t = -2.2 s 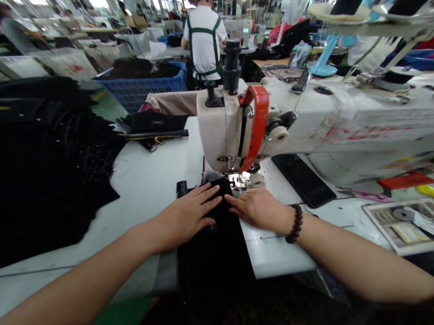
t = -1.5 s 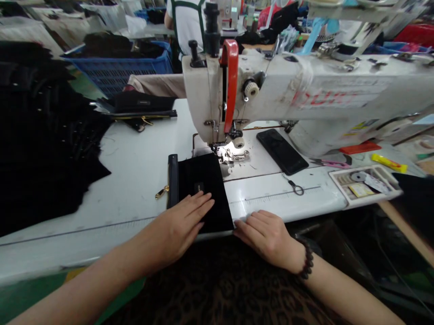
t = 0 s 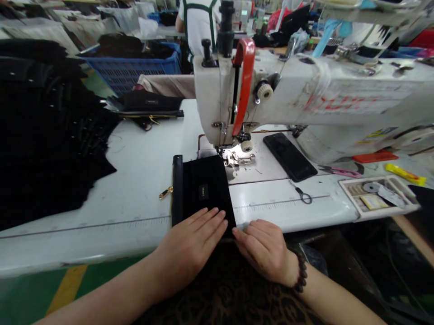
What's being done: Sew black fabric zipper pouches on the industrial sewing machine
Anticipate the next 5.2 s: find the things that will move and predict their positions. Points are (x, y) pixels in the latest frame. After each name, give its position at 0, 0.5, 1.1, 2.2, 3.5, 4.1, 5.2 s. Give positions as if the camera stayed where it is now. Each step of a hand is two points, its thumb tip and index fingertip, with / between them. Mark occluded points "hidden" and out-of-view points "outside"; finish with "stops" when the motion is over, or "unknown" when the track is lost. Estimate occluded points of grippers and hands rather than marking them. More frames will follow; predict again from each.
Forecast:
black fabric pouch with gold zipper: (203, 192) (200, 190) (200, 185) (198, 154) (197, 144) (195, 143) (191, 135)
left hand: (210, 238)/(226, 225) (206, 242)/(225, 228) (206, 233)/(223, 220) (204, 186)/(217, 180) (208, 172)/(215, 170) (206, 170)/(216, 168) (207, 159)/(215, 158)
right hand: (238, 234)/(235, 240) (238, 239)/(227, 233) (238, 233)/(226, 223) (225, 196)/(221, 182) (226, 178)/(225, 173) (226, 185)/(223, 171) (224, 179)/(223, 163)

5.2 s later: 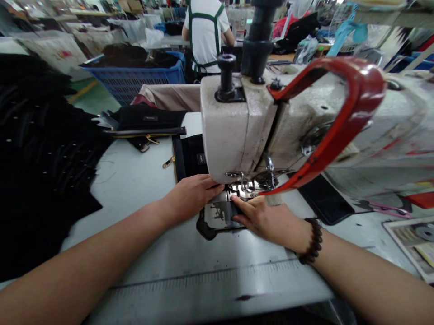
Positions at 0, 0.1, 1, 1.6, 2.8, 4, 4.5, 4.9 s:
black fabric pouch with gold zipper: (197, 161) (195, 161) (179, 217) (182, 230) (183, 216) (186, 204) (184, 193) (185, 177)
left hand: (215, 190)/(224, 187) (216, 193)/(225, 189) (238, 259)/(233, 220) (236, 256)/(237, 236) (233, 239)/(234, 223) (221, 231)/(234, 216) (217, 215)/(231, 204) (217, 203)/(228, 199)
right hand: (236, 217)/(234, 196) (237, 217)/(234, 197) (239, 220)/(235, 203) (255, 242)/(234, 228) (246, 244)/(250, 243) (243, 226)/(241, 225) (243, 212)/(238, 209) (244, 206)/(236, 201)

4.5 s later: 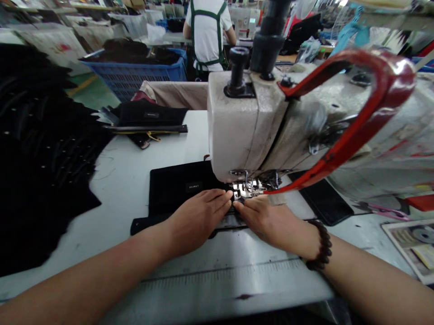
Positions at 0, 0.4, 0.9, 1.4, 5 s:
black fabric pouch with gold zipper: (184, 191) (186, 176) (185, 174) (187, 176) hidden
left hand: (217, 214)/(231, 204) (217, 202)/(229, 198) (222, 191)/(230, 192) (222, 205)/(230, 200) unknown
right hand: (243, 211)/(238, 209) (244, 205)/(236, 200) (236, 208)/(237, 191) (261, 230)/(271, 231) (247, 232)/(250, 233)

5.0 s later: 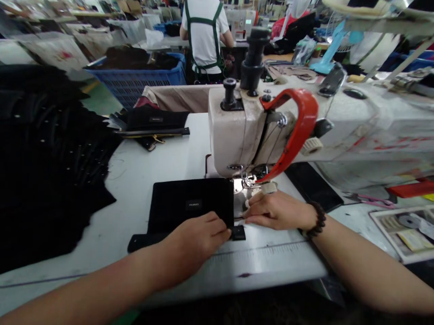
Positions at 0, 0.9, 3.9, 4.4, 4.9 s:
black fabric pouch with gold zipper: hidden (168, 266) (157, 119) stops
right hand: (246, 220)/(249, 222) (223, 290)/(229, 281) unknown

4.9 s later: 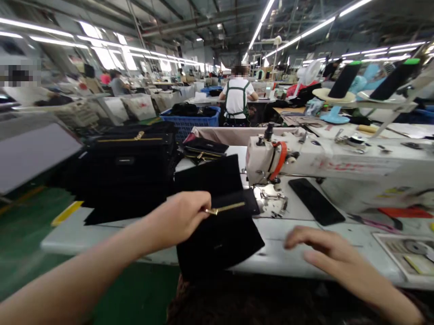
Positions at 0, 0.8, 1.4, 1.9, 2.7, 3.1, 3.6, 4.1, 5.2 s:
black fabric pouch with gold zipper: (218, 217) (241, 234) (240, 245) (242, 240) (240, 234) (238, 231) (234, 234) (226, 231) (218, 219)
left hand: (203, 210)/(200, 214) (242, 237)/(245, 215) (249, 210)/(240, 224) (244, 204)/(237, 211) (240, 200)/(231, 211) (242, 199)/(236, 207) (239, 201)/(237, 208) (235, 197)/(228, 205) (238, 192)/(235, 196)
right hand: (288, 258)/(281, 254) (249, 234)/(249, 250) (255, 212)/(258, 219) (252, 210)/(256, 218) (246, 204)/(249, 208) (246, 203)/(248, 208) (245, 204)/(245, 211) (241, 203)/(240, 210) (253, 219)/(241, 217)

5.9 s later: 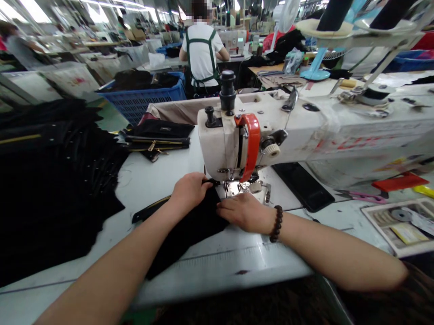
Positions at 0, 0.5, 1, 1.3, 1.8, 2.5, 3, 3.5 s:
black fabric pouch with gold zipper: (186, 226) (201, 214) stops
right hand: (225, 214)/(223, 217) (235, 211)/(232, 215) (234, 215)/(232, 220) stops

